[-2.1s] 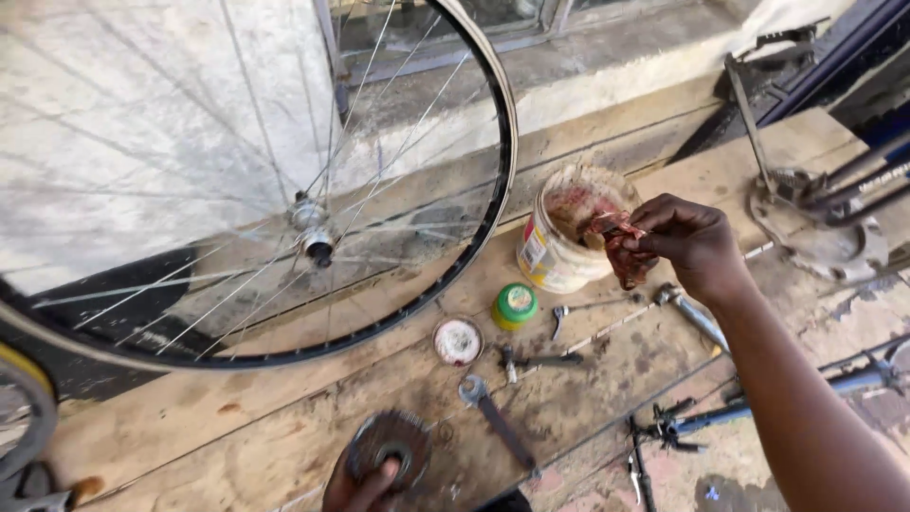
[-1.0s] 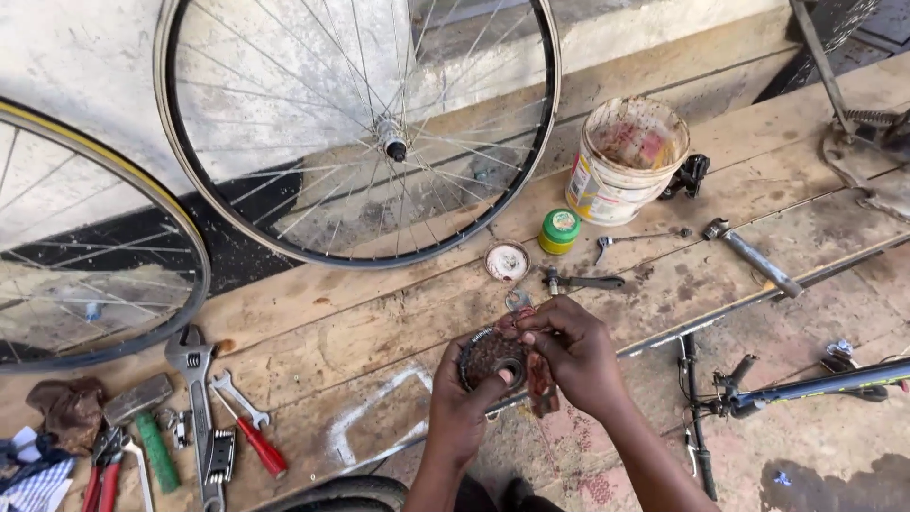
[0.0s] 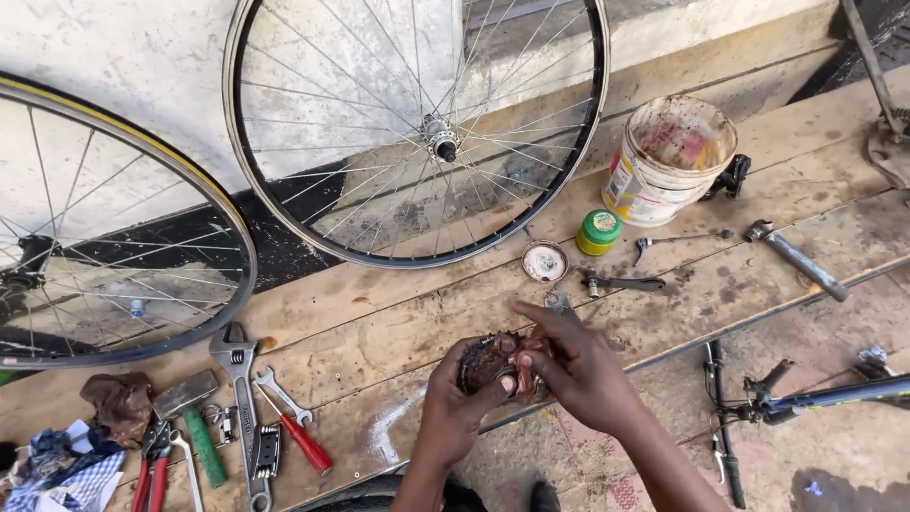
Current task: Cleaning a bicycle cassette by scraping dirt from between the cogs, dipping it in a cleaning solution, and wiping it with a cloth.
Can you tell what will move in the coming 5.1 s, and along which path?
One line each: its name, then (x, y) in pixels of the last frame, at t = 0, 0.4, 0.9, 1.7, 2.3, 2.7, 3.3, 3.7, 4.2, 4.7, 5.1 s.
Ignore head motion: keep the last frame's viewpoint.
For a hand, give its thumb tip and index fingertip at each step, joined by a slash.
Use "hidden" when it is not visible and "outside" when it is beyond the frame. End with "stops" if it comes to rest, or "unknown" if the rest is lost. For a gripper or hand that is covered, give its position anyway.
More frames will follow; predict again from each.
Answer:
dark bicycle cassette: (493, 368) (498, 376) (511, 375) (505, 369) (510, 383) (510, 394) (502, 383) (508, 388) (519, 406) stops
dirty reddish-brown rag: (530, 360) (519, 357) (542, 352) (550, 358) (545, 383) (546, 400) (535, 393) (535, 369) (553, 408) (569, 404) (550, 428)
left hand: (516, 382)/(504, 350) (525, 399)/(517, 366) (524, 396)/(524, 359) (508, 387)/(496, 351) (533, 404)/(521, 357) (537, 411)/(518, 365) (534, 398)/(517, 359) (528, 411)/(516, 365) (535, 426)/(533, 380) (536, 428)/(525, 382) (543, 428)/(532, 386)
right hand: (522, 357)/(512, 321) (519, 354)/(509, 353) (527, 341)/(524, 345) (554, 355)/(550, 347) (537, 352)/(521, 341) (528, 366)/(516, 354) (527, 393)/(518, 355) (543, 378)/(536, 384) (525, 369)/(543, 380) (550, 371)/(553, 381) (535, 387)/(544, 399)

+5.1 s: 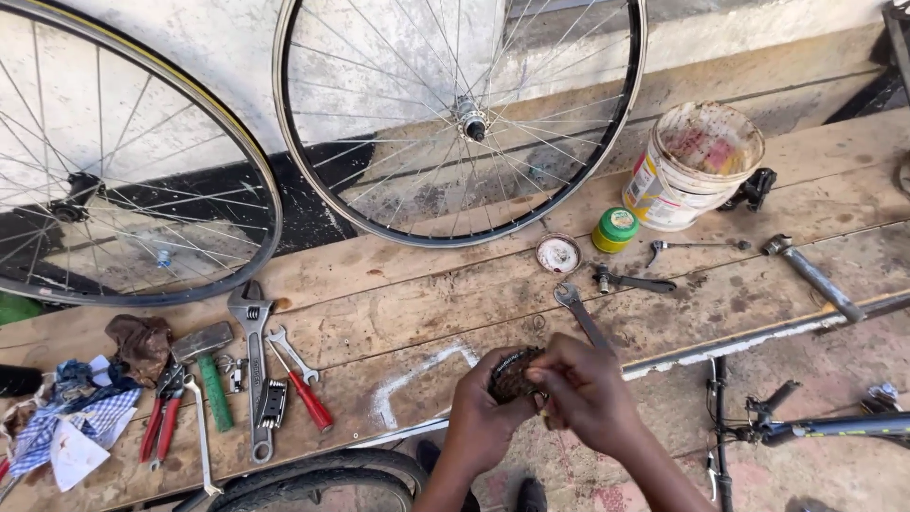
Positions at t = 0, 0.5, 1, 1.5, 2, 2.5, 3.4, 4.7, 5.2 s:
dark bicycle cassette: (516, 377) (510, 387) (495, 382) (490, 379) (510, 371) (548, 350) (539, 260) (686, 219) (701, 209)
dirty reddish-brown rag: (549, 400) (575, 358) (524, 374) (526, 374) (552, 370) (601, 342) (585, 253) (759, 164) (793, 176)
left hand: (541, 398)/(535, 359) (524, 399)/(509, 357) (494, 368)/(491, 350) (498, 351)/(493, 344) (521, 346)/(504, 336) (581, 362)/(544, 311) (565, 254)/(538, 240) (689, 190)/(678, 198) (701, 167)/(688, 197)
right hand: (538, 360)/(545, 372) (565, 327)/(568, 337) (530, 402)/(508, 364) (537, 380)/(527, 377) (531, 396)/(537, 362) (616, 331)/(617, 325) (606, 269)/(610, 278) (775, 160)/(759, 164) (805, 181)/(806, 174)

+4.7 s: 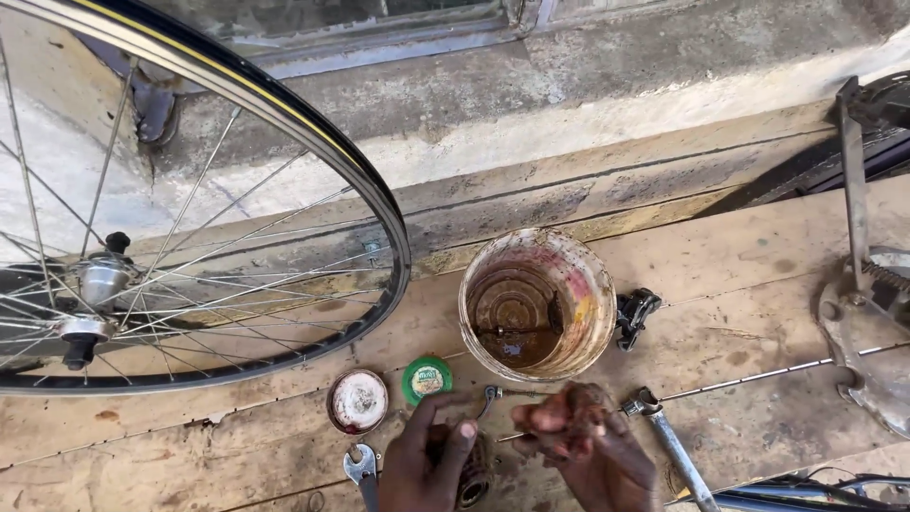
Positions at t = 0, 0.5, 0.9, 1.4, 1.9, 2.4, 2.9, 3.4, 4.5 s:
dark bicycle cassette: (466, 469) (503, 436) (522, 456) (546, 481) (519, 458) (499, 419) (447, 445) outside outside
dirty reddish-brown rag: (569, 422) (645, 392) (629, 379) (607, 362) (584, 345) (589, 309) (590, 291) outside outside
stained white plastic bucket: (536, 307) (548, 316) (584, 359) (589, 365) (561, 337) (544, 306) (533, 308) stops
left hand: (479, 421)/(481, 404) (516, 367)/(501, 396) (560, 443)/(530, 448) (564, 445)/(537, 450) (536, 402)/(512, 425) (515, 362)/(477, 408) (462, 448)/(455, 399) outside/(347, 489) outside
right hand: (590, 426)/(571, 417) (657, 408)/(662, 392) (580, 380)/(572, 371) (573, 371)/(576, 363) (594, 359)/(595, 340) (596, 323)/(602, 294) (593, 311)/(600, 286) outside outside

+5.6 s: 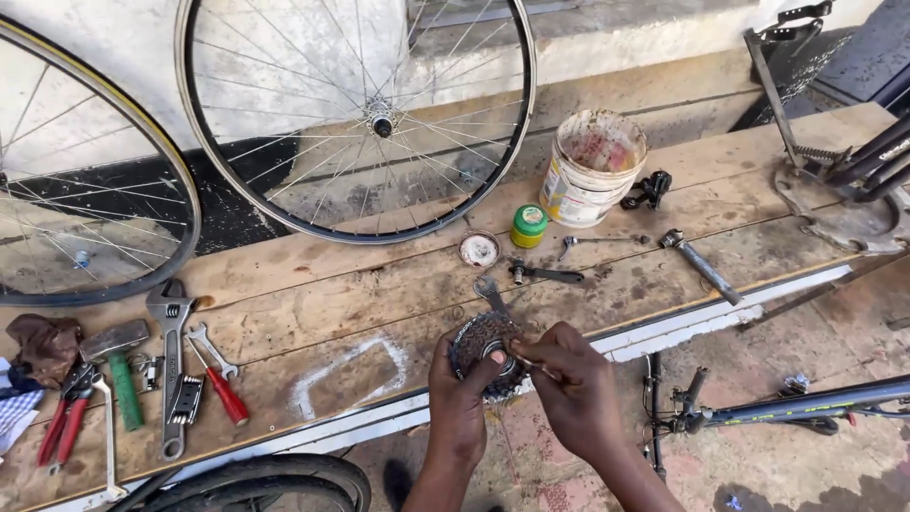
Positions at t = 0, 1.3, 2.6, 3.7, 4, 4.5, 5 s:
dark bicycle cassette: (488, 357) (406, 341) (430, 380) (415, 390) (420, 388) (425, 387) (435, 397)
dirty reddish-brown rag: (520, 351) (437, 329) (444, 350) (421, 390) (436, 401) (436, 379) hidden
left hand: (498, 358)/(470, 330) (421, 349)/(404, 325) (451, 394)/(436, 347) (433, 382)/(440, 361) (426, 380)/(436, 378) (435, 395)/(435, 359) (464, 408)/(437, 384)
right hand: (535, 363)/(519, 345) (449, 337)/(430, 323) (471, 359)/(434, 350) (428, 381)/(416, 374) (397, 413)/(417, 388) (444, 384)/(432, 365) (452, 377)/(434, 376)

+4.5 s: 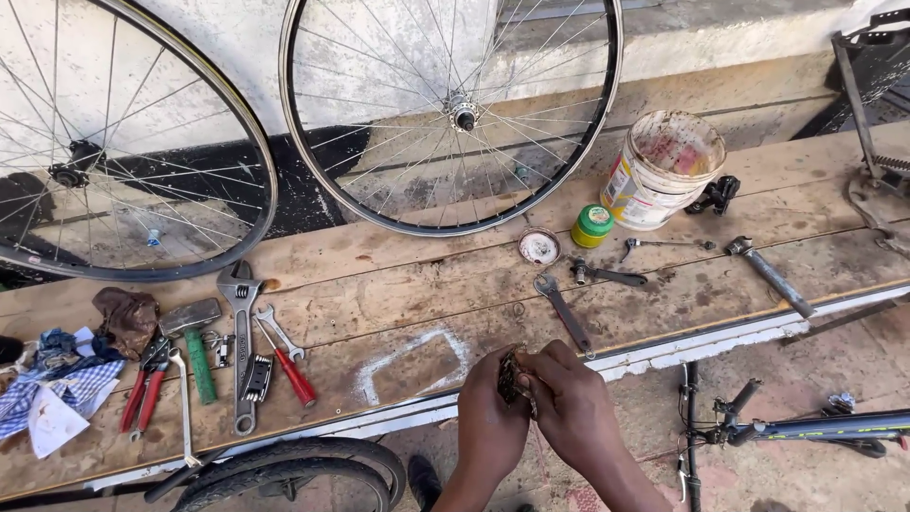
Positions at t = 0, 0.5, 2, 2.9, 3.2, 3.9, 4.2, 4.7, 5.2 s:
dark bicycle cassette: (513, 380) (518, 390) (517, 379) (518, 380) (504, 383) (521, 388) (523, 384) (504, 399) (503, 410)
dirty reddish-brown rag: (523, 373) hidden (546, 379) (551, 371) (529, 381) (541, 387) (546, 390) (523, 398) (523, 387)
left hand: (524, 388)/(523, 352) (548, 403)/(519, 378) (553, 394)/(529, 359) (546, 405)/(530, 354) (538, 402)/(528, 353) (532, 404)/(542, 368) (541, 409)/(540, 368) (528, 410)/(517, 364) (523, 422)/(513, 371)
right hand: (532, 378)/(519, 358) (544, 372)/(526, 369) (540, 362)/(540, 367) (558, 359)/(554, 362) (541, 370)/(539, 373) (549, 394)/(533, 391) (541, 372)/(539, 381) (526, 394)/(524, 376) (527, 378)/(529, 385)

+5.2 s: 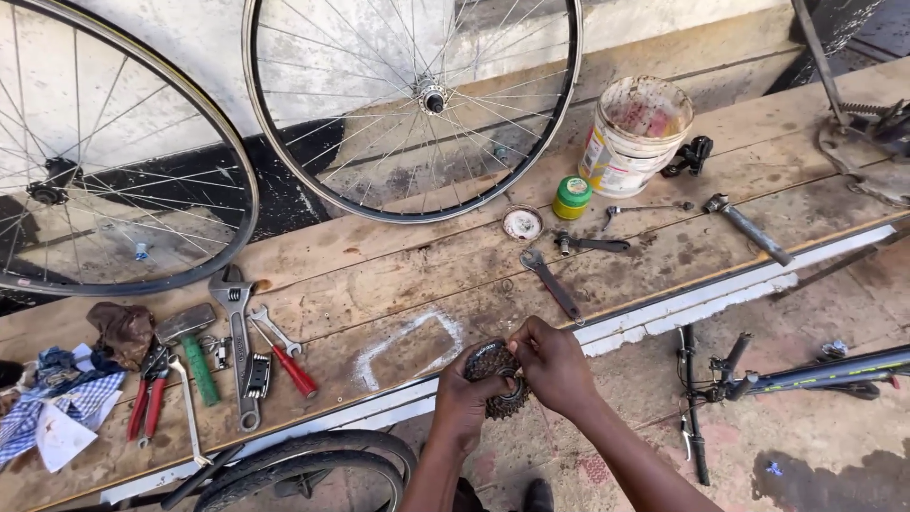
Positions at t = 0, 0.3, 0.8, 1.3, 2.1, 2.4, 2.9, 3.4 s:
dark bicycle cassette: (496, 378) (504, 376) (505, 354) (501, 339) (518, 347) (513, 352) stops
dirty reddish-brown rag: (513, 356) (523, 347) (530, 331) (533, 350) (549, 317) (542, 318) (522, 323) (530, 331)
left hand: (515, 387)/(503, 341) (518, 376)/(500, 339) (525, 361)/(507, 323) (511, 334)/(486, 309) (512, 341)/(514, 326) (532, 351)/(517, 326) (538, 369)/(528, 349) (538, 368)/(528, 345)
right hand: (517, 346)/(519, 353) (527, 336)/(527, 343) (535, 333)/(540, 343) (538, 330)/(539, 334) (549, 319)/(549, 327) (537, 318)/(538, 323) (526, 325)/(527, 330) (531, 329)/(534, 333)

